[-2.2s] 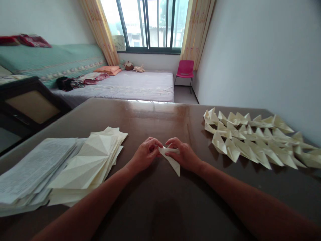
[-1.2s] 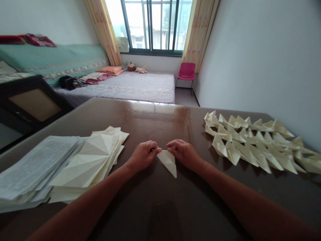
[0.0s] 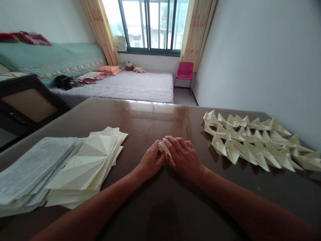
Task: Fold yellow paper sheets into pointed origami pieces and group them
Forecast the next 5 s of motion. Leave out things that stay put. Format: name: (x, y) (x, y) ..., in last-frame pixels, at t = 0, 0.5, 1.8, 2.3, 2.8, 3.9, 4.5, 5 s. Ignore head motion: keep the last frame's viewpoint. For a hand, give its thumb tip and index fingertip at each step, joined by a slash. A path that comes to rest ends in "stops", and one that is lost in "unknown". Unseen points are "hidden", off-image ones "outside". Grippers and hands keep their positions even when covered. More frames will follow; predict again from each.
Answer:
left hand: (167, 153)/(167, 149) (163, 151)/(164, 141) (161, 160)/(167, 155) (161, 159)/(165, 155) (162, 157)/(162, 157) (161, 153)/(163, 150) (154, 159)/(159, 155) (159, 155)/(160, 155)
right hand: (169, 155)/(165, 141) (172, 150)/(169, 142) (174, 151)/(167, 145) (174, 153)/(168, 150) (172, 158)/(169, 155) (171, 151)/(166, 148) (180, 158)/(177, 157) (170, 153)/(172, 150)

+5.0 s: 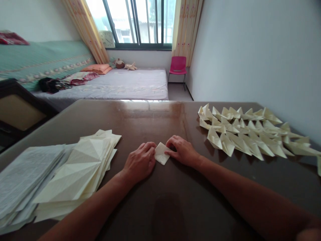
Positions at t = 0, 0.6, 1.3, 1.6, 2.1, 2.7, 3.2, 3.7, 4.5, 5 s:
yellow origami paper boat: (161, 153) (159, 144) (162, 147) (162, 148) (161, 147) (162, 147) (161, 151) (166, 145) (163, 150) (163, 150)
left hand: (155, 156)/(156, 155) (158, 150)/(156, 149) (157, 152)/(157, 154) (156, 148)/(158, 143) (156, 153)/(161, 148) (150, 157)/(154, 153) (151, 153)/(157, 146) (153, 153)/(159, 147) (163, 156)/(163, 143) (157, 151)/(159, 149)
right hand: (166, 152)/(168, 148) (163, 152)/(165, 144) (169, 149)/(168, 150) (168, 145)/(168, 144) (167, 152)/(162, 147) (175, 155)/(172, 155) (163, 154)/(158, 145) (171, 148)/(170, 145) (165, 152)/(161, 148) (168, 152)/(163, 145)

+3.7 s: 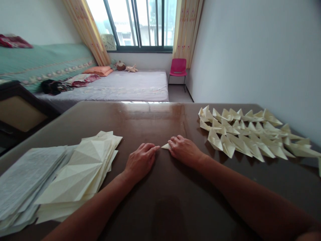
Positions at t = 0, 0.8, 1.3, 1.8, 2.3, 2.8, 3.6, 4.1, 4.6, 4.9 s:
yellow origami paper boat: (167, 147) (164, 151) (163, 151) (164, 153) (163, 154) (163, 152) (164, 151) (163, 151) (163, 156) (164, 158)
left hand: (154, 154)/(160, 148) (164, 157)/(164, 144) (158, 152)/(159, 150) (158, 157)/(163, 156) (162, 158)/(160, 149) (162, 154)/(160, 153) (161, 155)/(163, 154) (162, 159)/(162, 160) (159, 151)/(159, 150) (161, 154)/(160, 153)
right hand: (171, 149)/(171, 146) (166, 153)/(162, 149) (168, 153)/(163, 146) (172, 156)/(167, 156) (165, 158)/(164, 149) (164, 155)/(167, 156) (167, 151)/(166, 150) (166, 155)/(165, 151) (163, 152)/(164, 149) (163, 154)/(165, 154)

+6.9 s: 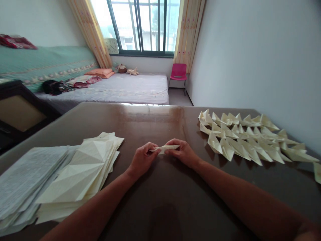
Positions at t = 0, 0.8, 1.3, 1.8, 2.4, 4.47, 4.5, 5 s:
yellow origami paper boat: (166, 148) (167, 152) (179, 165) (179, 163) (184, 153) hidden hidden hidden
yellow star-creased paper sheet: (82, 166) (82, 166) (82, 166) (82, 166) (82, 166) (88, 166) (89, 166) (91, 165)
left hand: (160, 149)/(154, 153) (163, 155)/(161, 154) (172, 167)/(171, 167) (171, 168)/(172, 168) (167, 163)/(169, 149) (100, 174)/(100, 165) (99, 172)/(99, 163) (103, 161)/(100, 156)
right hand: (166, 152)/(167, 146) (167, 152)/(168, 152) (188, 163)/(185, 163) (193, 166)/(189, 163) (197, 157)/(195, 154) (175, 166)/(172, 161) stops

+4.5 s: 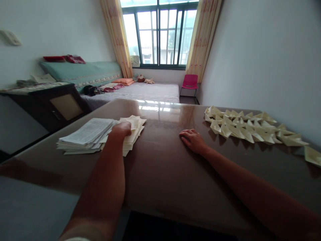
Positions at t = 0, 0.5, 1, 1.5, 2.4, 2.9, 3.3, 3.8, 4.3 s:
yellow lined paper sheet: hidden hidden hidden hidden hidden (175, 136) (179, 133) (180, 129) (180, 129)
yellow star-creased paper sheet: (125, 129) (126, 129) (137, 122) (150, 114) (177, 135) (127, 129) stops
right hand: (182, 138)/(179, 135) (182, 138)/(179, 136) (182, 138)/(179, 136) (182, 133)/(178, 134) (186, 131)/(184, 132) (186, 134)/(189, 139) (189, 132)/(187, 133) (197, 130)/(192, 123) (180, 142)/(177, 134)

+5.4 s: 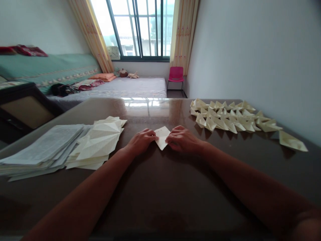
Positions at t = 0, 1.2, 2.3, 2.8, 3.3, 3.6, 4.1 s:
yellow lined paper sheet: (162, 137) (161, 135) (161, 134) (161, 134) (160, 131) (160, 128) (159, 130)
left hand: (154, 138)/(159, 140) (145, 147)/(156, 145) (166, 153)/(165, 138) (165, 153)/(164, 139) (158, 143)/(152, 136) (156, 139)/(152, 127) (151, 126)/(149, 116)
right hand: (170, 144)/(168, 145) (167, 131)/(170, 133) (166, 131)/(169, 130) (169, 146)/(164, 140) (169, 134)/(168, 126) (169, 133)/(169, 119) (167, 125)/(167, 115)

